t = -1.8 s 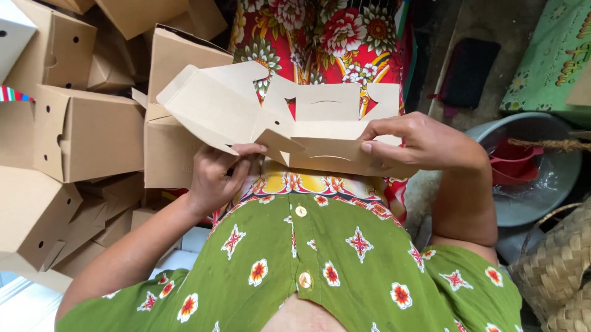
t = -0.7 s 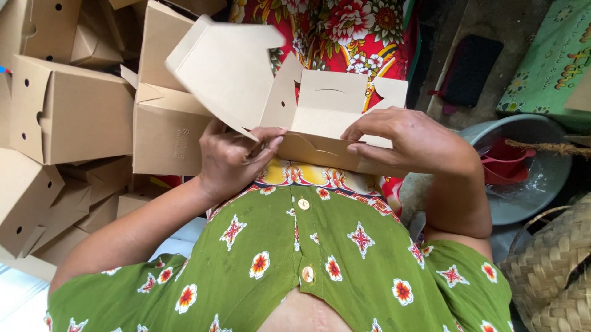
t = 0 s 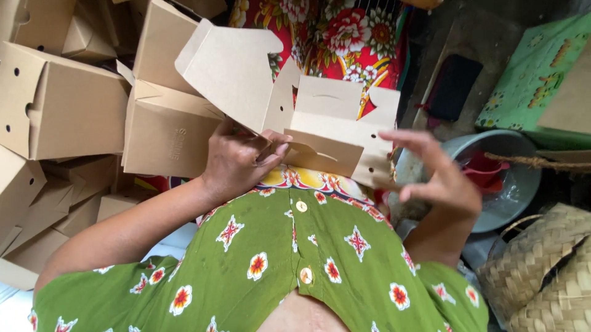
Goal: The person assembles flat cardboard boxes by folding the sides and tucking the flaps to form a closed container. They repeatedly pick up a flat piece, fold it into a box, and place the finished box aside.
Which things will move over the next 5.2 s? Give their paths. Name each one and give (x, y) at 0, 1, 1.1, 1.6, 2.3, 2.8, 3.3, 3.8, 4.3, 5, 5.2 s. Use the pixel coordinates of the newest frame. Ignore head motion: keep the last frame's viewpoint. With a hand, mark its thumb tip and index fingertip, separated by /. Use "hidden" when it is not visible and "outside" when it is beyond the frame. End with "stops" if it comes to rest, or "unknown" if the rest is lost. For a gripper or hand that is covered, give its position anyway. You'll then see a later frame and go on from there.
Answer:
brown cardboard box with lid: (300, 120) (294, 100) (293, 94) (302, 90) (292, 123) (348, 130) (327, 123) (330, 128) (332, 121) stops
left hand: (290, 142)/(274, 147) (294, 142)/(277, 148) (296, 139)/(279, 146) (296, 144)/(279, 145) (256, 139)/(263, 140) (263, 130)/(275, 96) (267, 138)/(278, 99) (269, 139)/(286, 106) (263, 137)/(280, 100) stops
right hand: (395, 206)/(389, 136) (329, 134)/(336, 132) (321, 137)/(326, 132) (308, 143)/(308, 111) (388, 121)/(376, 93) (376, 189)/(370, 174) (306, 140)/(301, 105) (320, 202)/(322, 160) (339, 145)/(336, 135) (339, 150)/(339, 139) (341, 141)/(340, 141)

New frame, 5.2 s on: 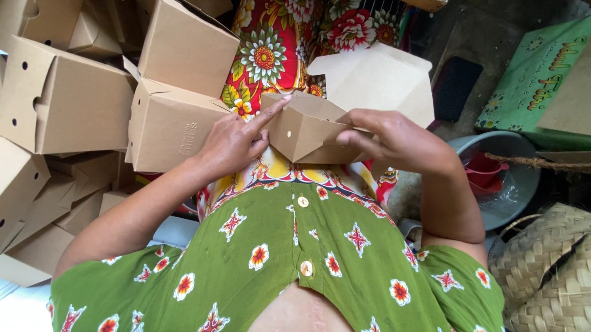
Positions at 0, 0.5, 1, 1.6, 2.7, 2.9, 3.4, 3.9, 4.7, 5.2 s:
brown cardboard box with lid: (332, 115) (330, 117) (332, 114) (321, 113) (327, 109) (323, 108) (328, 101) (316, 105) (304, 110) (311, 126)
left hand: (262, 134)/(282, 97) (261, 135)/(281, 98) (264, 135)/(283, 97) (263, 136)/(282, 98) (262, 139)/(269, 86) (261, 140)/(269, 89) (258, 139)/(265, 94) (258, 139)/(269, 94) (275, 141)/(296, 112) (272, 136)/(305, 129)
right hand: (343, 136)/(341, 136) (383, 133)/(367, 109) (358, 145)/(369, 123) (340, 143)/(338, 115) (353, 140)/(353, 129) (357, 156)/(346, 128) (422, 68)/(420, 33) (355, 118)/(360, 70) (354, 111)/(340, 77) (301, 76)/(286, 81)

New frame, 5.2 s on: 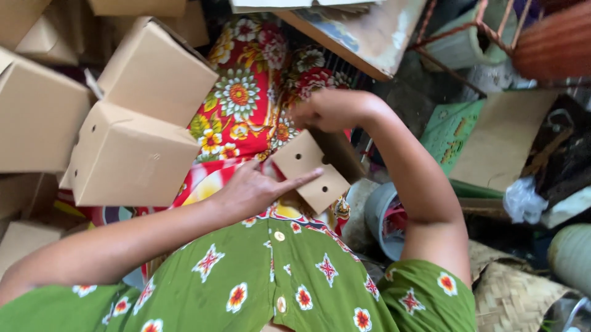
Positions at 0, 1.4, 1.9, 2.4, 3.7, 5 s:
brown cardboard box with lid: (316, 168) (327, 155) (327, 151) (315, 145) (298, 134) outside
left hand: (280, 173)/(319, 172) (296, 170)/(327, 164) (294, 166)/(321, 157) (283, 162)/(311, 150) (263, 168)/(284, 149) (262, 174)/(274, 175)
right hand: (307, 123)/(290, 125) (374, 157)/(350, 149) (358, 170)/(356, 147) (343, 164)/(341, 135) (325, 117)/(312, 100) outside

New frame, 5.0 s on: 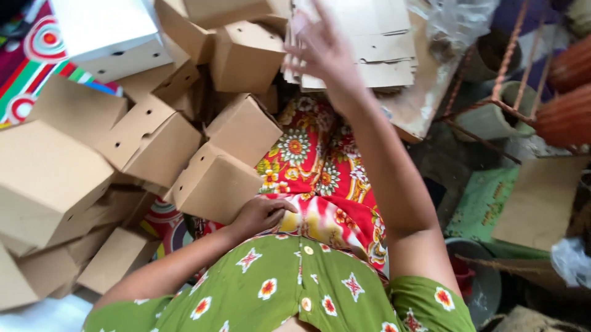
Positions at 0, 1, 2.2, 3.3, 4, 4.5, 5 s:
die-cut cardboard box blank: (365, 41) (346, 35) (354, 44) hidden (320, 203) (296, 207) (305, 202)
left hand: (285, 210)/(294, 213) (283, 207)/(292, 209) (281, 205)/(291, 209) (279, 209)/(288, 212) (277, 223)/(276, 220) (272, 214)/(271, 213) (274, 234)/(279, 240)
right hand: (298, 35)/(313, 0) (289, 63)/(298, 32) (337, 68)/(328, 73) unknown

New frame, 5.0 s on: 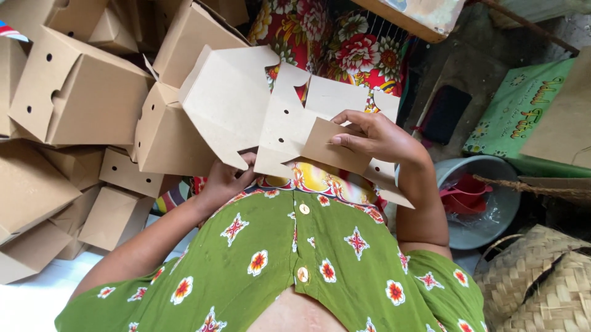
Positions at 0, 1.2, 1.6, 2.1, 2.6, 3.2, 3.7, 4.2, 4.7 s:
die-cut cardboard box blank: (294, 124) (298, 133) (300, 141) (301, 143) (301, 139) (296, 139) (297, 133) (296, 134) (301, 137)
left hand: (264, 165)/(270, 170) (251, 161)/(264, 137) (261, 165)/(280, 139) (262, 159)/(281, 135) (265, 161)/(286, 137) (270, 163)/(292, 142) (263, 160)/(275, 126) (277, 152)/(285, 124) (283, 158)/(292, 135)
right hand: (338, 140)/(330, 131) (344, 132)/(331, 120) (336, 154)/(318, 132) (420, 240)/(404, 208) (370, 158)/(374, 156) (352, 168)/(354, 160) (345, 167)/(341, 146) (337, 169)/(335, 149) (329, 172)/(326, 150)

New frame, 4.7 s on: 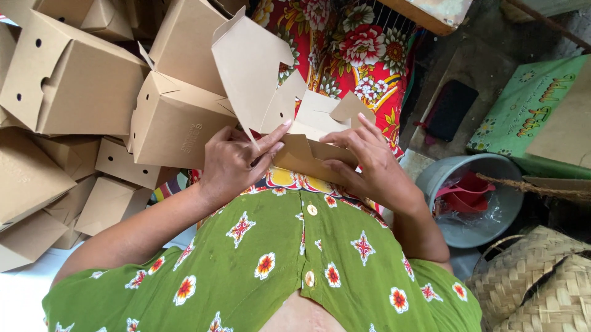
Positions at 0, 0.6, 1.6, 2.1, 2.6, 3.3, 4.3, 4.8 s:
die-cut cardboard box blank: (295, 127) (296, 125) (314, 123) (300, 116) (291, 104) (345, 136) (328, 124) (332, 117)
left hand: (277, 149)/(287, 125) (283, 150)/(293, 127) (287, 154)/(298, 135) (276, 156)/(288, 130) (265, 152)/(279, 143) (281, 135)/(299, 112) (272, 138)/(292, 117) (278, 140)/(293, 126)
right hand: (325, 164)/(322, 141) (316, 154)/(314, 145) (333, 174)/(330, 162) (295, 171)/(290, 157) (396, 109)/(386, 77) (372, 187)/(370, 184) (314, 145)/(316, 144) (314, 144)/(308, 136)

